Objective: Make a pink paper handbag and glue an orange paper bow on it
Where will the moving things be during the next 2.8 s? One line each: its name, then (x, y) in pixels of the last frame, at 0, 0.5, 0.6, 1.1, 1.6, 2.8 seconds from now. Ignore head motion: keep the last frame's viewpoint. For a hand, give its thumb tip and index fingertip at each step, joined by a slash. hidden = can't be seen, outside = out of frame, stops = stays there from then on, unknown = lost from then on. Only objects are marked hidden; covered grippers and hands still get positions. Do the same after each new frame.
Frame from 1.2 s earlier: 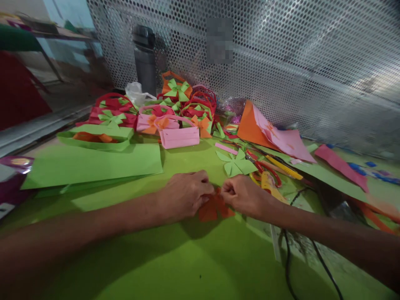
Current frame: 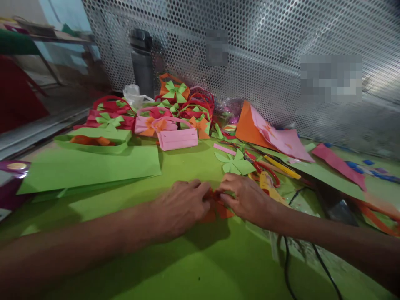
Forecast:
left hand: (200, 207)/(200, 207) (201, 204)/(204, 203) (201, 201)/(208, 200) (202, 170)/(201, 175) (230, 262)/(214, 242) (230, 262)/(218, 222)
right hand: (222, 195)/(220, 200) (219, 194)/(218, 194) (218, 194)/(218, 195) (218, 193)/(220, 198) (217, 192)/(218, 194) (271, 192)/(273, 182)

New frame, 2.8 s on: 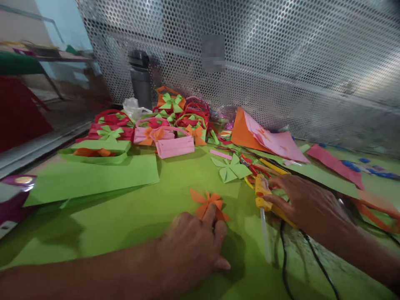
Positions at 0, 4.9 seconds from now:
left hand: (229, 267)/(217, 227) (234, 288)/(225, 225)

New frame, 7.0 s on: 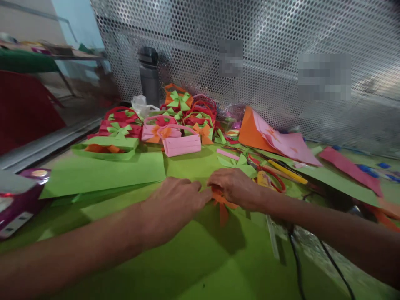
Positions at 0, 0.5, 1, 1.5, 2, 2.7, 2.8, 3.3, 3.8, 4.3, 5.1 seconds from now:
left hand: (181, 201)/(201, 199) (192, 206)/(216, 199) (219, 215)/(217, 215) (228, 212)/(223, 216) (221, 213)/(215, 224) (208, 218)/(207, 213) (208, 221)/(210, 213) (208, 225)/(208, 219) (209, 227)/(211, 213) (223, 235)/(220, 208) (211, 227)/(216, 209)
right hand: (216, 187)/(209, 190) (241, 218)/(235, 214) (245, 210)/(238, 215) (238, 204)/(235, 209) (230, 214)/(224, 215) (232, 208)/(231, 214) (230, 207)/(233, 213) (230, 205)/(234, 211) (229, 205)/(236, 209) (229, 202)/(237, 209) (242, 201)/(237, 200)

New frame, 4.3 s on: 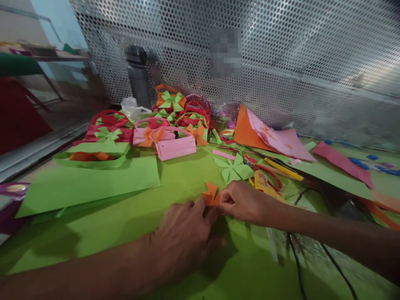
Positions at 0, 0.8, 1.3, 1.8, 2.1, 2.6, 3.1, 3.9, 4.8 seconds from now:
left hand: (221, 241)/(217, 211) (209, 233)/(213, 213) (209, 234)/(212, 215) (209, 234)/(213, 215) (209, 235)/(212, 216) (210, 236)/(212, 215) (211, 239)/(213, 217) (211, 241)/(210, 220) (211, 244)/(211, 217)
right hand: (226, 205)/(234, 212) (239, 203)/(234, 203) (238, 211)/(231, 212) (234, 210)/(235, 202) (235, 210)/(234, 207) (226, 203)/(220, 198) (218, 205)/(215, 204) (222, 211)/(223, 212) (223, 205)/(224, 210)

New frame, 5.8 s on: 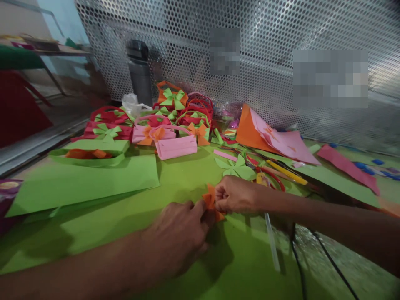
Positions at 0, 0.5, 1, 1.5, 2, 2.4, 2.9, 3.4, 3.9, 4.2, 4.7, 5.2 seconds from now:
left hand: (206, 243)/(212, 218) (208, 244)/(210, 218) (208, 243)/(214, 215) (214, 260)/(211, 217) (216, 253)/(214, 218) (216, 257)/(212, 219) (212, 251)/(212, 221) (210, 252)/(211, 219) (208, 251)/(209, 221) (209, 247)/(208, 222) (211, 248)/(209, 220) (214, 249)/(215, 216)
right hand: (222, 208)/(224, 211) (220, 208)/(223, 208) (219, 208)/(223, 206) (218, 208)/(223, 206) (220, 205)/(224, 207) (221, 207)/(221, 211) (231, 213)/(223, 217) (224, 204)/(225, 210) (222, 205)/(223, 210) (222, 206)/(222, 211) (220, 205)/(221, 210) (222, 202)/(226, 210)

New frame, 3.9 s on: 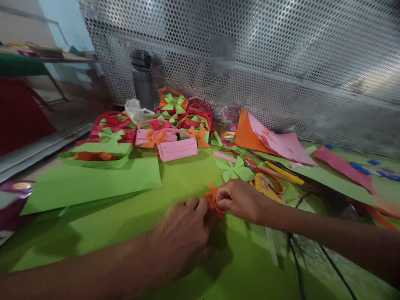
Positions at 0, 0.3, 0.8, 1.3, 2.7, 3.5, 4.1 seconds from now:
left hand: (210, 249)/(210, 220) (211, 245)/(209, 222) (213, 245)/(210, 219) (215, 246)/(216, 215) (214, 223)/(216, 219) (211, 206)/(207, 212) (185, 172)/(178, 180)
right hand: (222, 205)/(223, 210) (222, 205)/(223, 210) (220, 205)/(222, 209) (222, 201)/(227, 209) (215, 243)/(217, 211) (221, 235)/(221, 219) (217, 245)/(219, 214)

